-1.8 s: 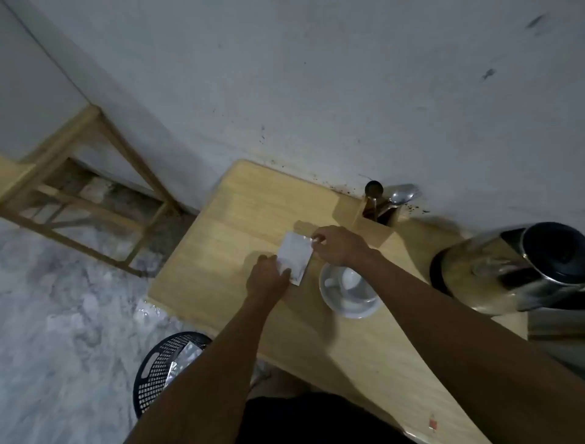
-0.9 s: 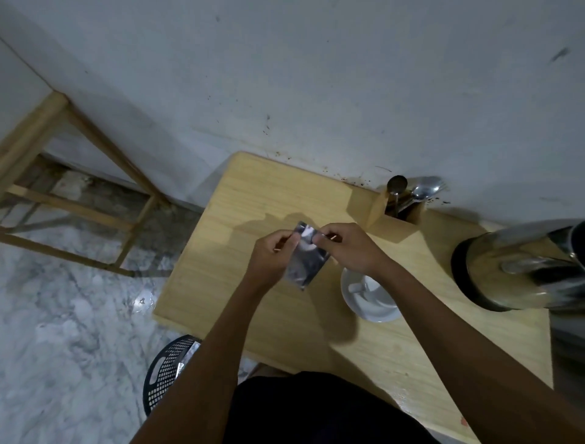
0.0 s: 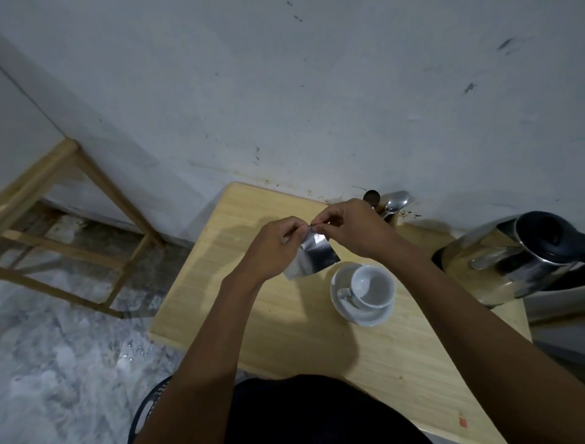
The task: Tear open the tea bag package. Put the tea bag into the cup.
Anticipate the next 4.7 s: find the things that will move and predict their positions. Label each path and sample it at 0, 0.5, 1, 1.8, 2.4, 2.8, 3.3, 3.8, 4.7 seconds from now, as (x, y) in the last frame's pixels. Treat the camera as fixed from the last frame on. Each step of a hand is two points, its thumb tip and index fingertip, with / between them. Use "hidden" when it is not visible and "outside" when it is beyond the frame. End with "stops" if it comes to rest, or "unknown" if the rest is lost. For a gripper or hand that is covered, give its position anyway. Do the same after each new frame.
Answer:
silver foil tea packet: (311, 255) (305, 260) (310, 263) (307, 262) (291, 254) (277, 258) (275, 269) (297, 255) (395, 282)
narrow silver foil strip: hidden hidden hidden hidden (330, 237) (329, 266) (307, 277) stops
left hand: (303, 228)/(310, 237) (304, 220)/(313, 230) (310, 220)/(320, 232) (312, 224)/(321, 226) (288, 222)/(297, 228) (273, 224)/(282, 233) (267, 239)/(276, 242) (283, 228)/(289, 235) (397, 267)/(386, 287)
right hand: (315, 226)/(312, 227) (316, 223)/(314, 225) (325, 221)/(323, 223) (326, 226)/(324, 226) (354, 245)/(351, 243) (342, 246)/(344, 245) (311, 264)/(310, 266) (314, 267)/(313, 260) (407, 312)/(408, 298)

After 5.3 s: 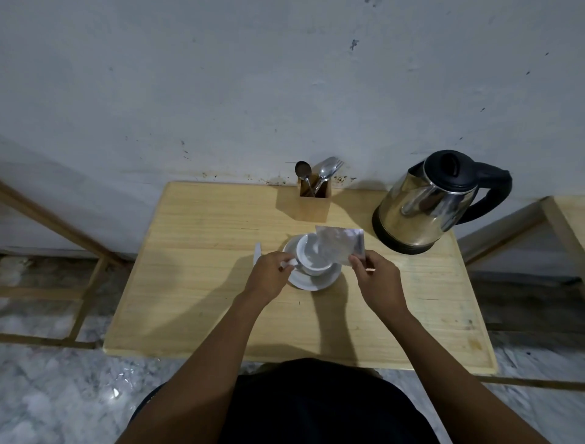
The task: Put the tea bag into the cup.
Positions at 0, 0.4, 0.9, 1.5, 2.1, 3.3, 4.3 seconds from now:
silver foil tea packet: (340, 245) (330, 239) (322, 242) (318, 246) (317, 244) (317, 236) (322, 234)
left hand: (294, 264)/(295, 259) (290, 261)/(293, 255) (290, 260)/(292, 253) (290, 259)/(293, 253) (293, 257)/(293, 248) (306, 238)/(306, 243) (308, 237)/(305, 243)
right hand: (353, 257)/(353, 264) (346, 248)/(353, 229) (342, 244)/(343, 232) (338, 245)/(336, 240) (335, 235)/(334, 236) (337, 234)/(336, 230) (343, 231)/(341, 228)

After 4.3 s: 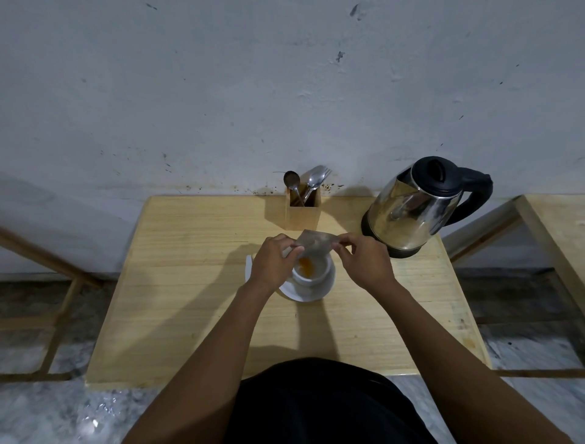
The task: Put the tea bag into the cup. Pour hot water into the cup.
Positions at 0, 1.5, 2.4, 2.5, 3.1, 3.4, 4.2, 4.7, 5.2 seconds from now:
silver foil tea packet: (315, 244) (320, 247) (306, 249) (299, 247) (250, 274) stops
left hand: (301, 248)/(299, 254) (301, 249)/(300, 252) (295, 248)/(294, 260) (288, 245)/(288, 258) (240, 273)/(237, 278) (258, 285)/(254, 271) (291, 263)/(291, 265) (289, 265)/(292, 272) (289, 264)/(299, 275)
right hand: (337, 241)/(335, 237) (337, 247)/(335, 247) (329, 269)/(323, 253) (327, 271)/(324, 249) (293, 276)/(310, 247) (294, 276)/(309, 246) (408, 239)/(404, 235) (465, 176)/(465, 171) (458, 167)/(482, 188)

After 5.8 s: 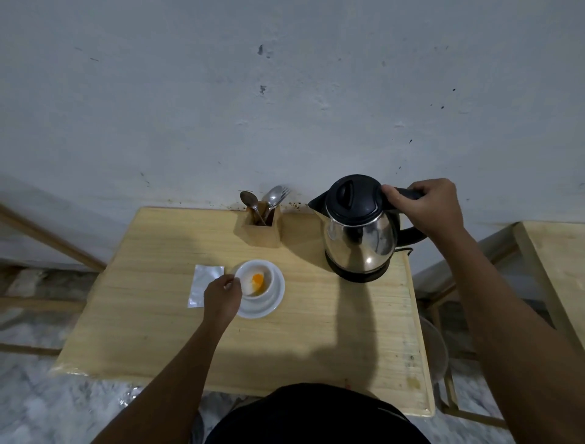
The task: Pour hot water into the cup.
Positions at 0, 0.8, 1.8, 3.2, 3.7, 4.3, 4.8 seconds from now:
steel electric kettle with black handle: (358, 229) (318, 269) (320, 269) (327, 266) stops
right hand: (384, 188)/(416, 214) (272, 231)/(318, 229) (253, 235)/(290, 215) (259, 235)/(294, 213) (258, 232)/(295, 212) (259, 232)/(296, 212) (263, 235)/(301, 215)

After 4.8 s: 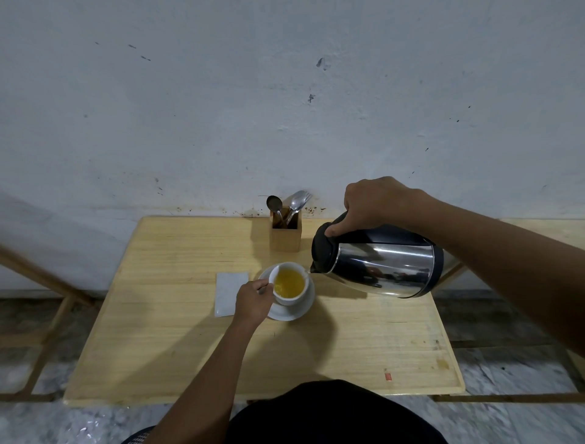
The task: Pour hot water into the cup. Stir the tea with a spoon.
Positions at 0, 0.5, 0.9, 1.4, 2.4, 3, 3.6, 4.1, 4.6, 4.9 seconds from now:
steel electric kettle with black handle: (377, 259) (372, 259) (383, 241) (384, 230) (386, 233) (386, 232) (392, 230) stops
small dark metal spoon: (278, 211) (278, 211) (278, 211) (278, 211) (278, 211) (278, 211) (278, 211) (279, 211) (310, 202) (335, 243)
right hand: (324, 232)/(360, 211) (357, 217)/(399, 218) (416, 195)/(440, 222) (429, 192)/(438, 218) (434, 194)/(437, 219) (442, 191)/(433, 197) (298, 220)/(293, 223) (282, 212)/(282, 216) (305, 194)/(306, 193) (330, 238)/(332, 241)

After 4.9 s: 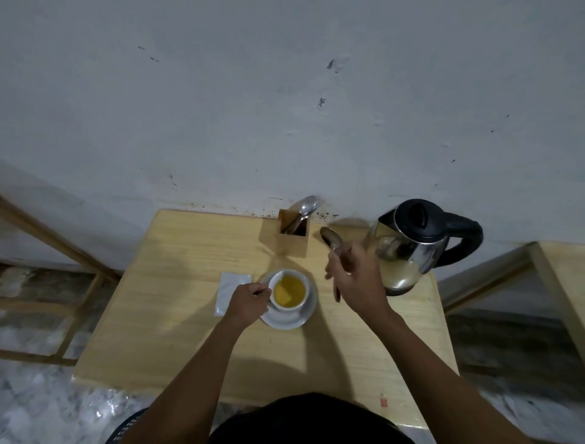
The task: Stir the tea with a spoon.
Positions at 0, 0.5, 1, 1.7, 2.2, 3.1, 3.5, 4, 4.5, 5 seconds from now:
small dark metal spoon: (335, 260) (319, 294) (301, 296) (289, 289) (290, 296) (296, 285) (297, 299) (309, 298) stops
right hand: (331, 253)/(332, 257) (328, 300)/(320, 290) (308, 288)/(307, 289) (295, 285)/(302, 281) (295, 286)/(303, 280) (308, 276)/(311, 275) (302, 293)/(305, 296) (318, 313)/(316, 300) (319, 316)/(316, 305) (316, 314)/(314, 305)

